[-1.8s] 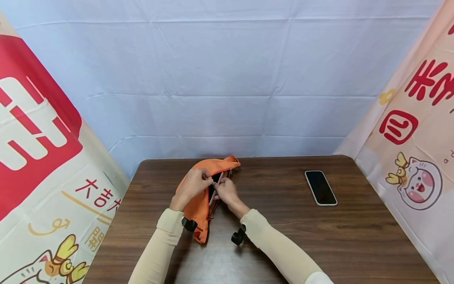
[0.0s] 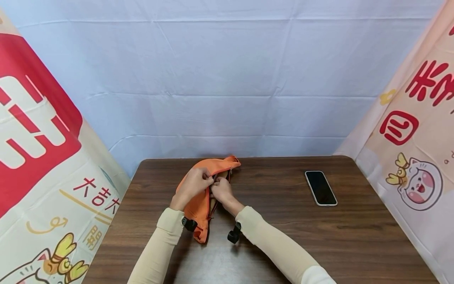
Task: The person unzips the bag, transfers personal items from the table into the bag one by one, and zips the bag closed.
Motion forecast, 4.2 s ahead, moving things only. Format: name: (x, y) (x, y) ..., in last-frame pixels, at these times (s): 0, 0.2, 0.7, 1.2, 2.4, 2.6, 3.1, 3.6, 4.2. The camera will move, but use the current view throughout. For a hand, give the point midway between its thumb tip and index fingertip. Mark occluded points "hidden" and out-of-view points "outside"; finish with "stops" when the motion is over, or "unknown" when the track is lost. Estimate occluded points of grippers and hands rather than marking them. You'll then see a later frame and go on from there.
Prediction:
right hand: (217, 183) (217, 183) (218, 184) (219, 185) (221, 183) (223, 182) (229, 179) (238, 175) (249, 171)

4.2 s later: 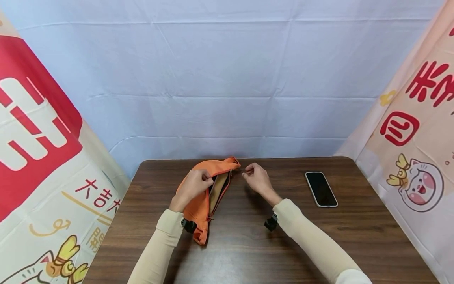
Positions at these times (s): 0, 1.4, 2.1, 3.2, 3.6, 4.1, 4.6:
right hand: (249, 172) (281, 164) (292, 164) (308, 167) (313, 169) (316, 171) (321, 173)

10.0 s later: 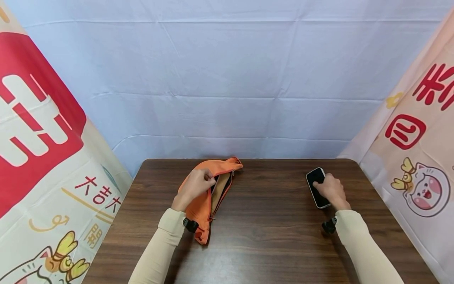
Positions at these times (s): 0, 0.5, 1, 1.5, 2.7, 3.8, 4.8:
black smartphone in light case: (320, 188) (320, 188) (321, 187) (319, 187) (313, 184) (307, 182) (300, 180)
right hand: (326, 180) (325, 181) (326, 180) (325, 178) (320, 176) (314, 173) (307, 170)

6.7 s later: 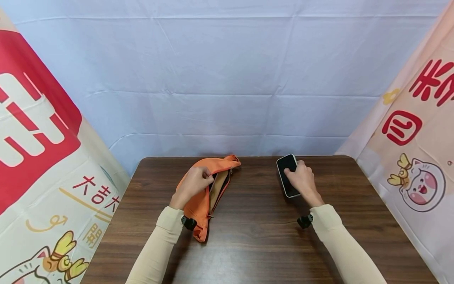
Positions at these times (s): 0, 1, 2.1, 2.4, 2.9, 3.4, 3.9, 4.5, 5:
black smartphone in light case: (290, 176) (286, 176) (281, 176) (280, 176) (278, 176) (277, 176) (275, 176) (272, 177) (269, 177)
right hand: (296, 166) (292, 166) (287, 166) (286, 166) (285, 166) (283, 166) (281, 166) (278, 167) (275, 167)

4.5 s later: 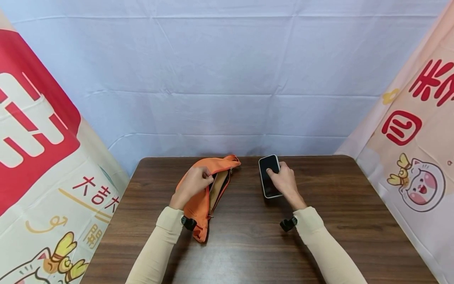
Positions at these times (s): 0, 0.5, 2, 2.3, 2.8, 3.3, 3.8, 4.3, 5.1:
black smartphone in light case: (272, 177) (269, 177) (263, 178) (261, 178) (259, 178) (256, 179) (254, 179) (252, 179) (249, 181)
right hand: (278, 167) (275, 167) (269, 168) (267, 168) (265, 168) (263, 169) (260, 169) (258, 170) (255, 171)

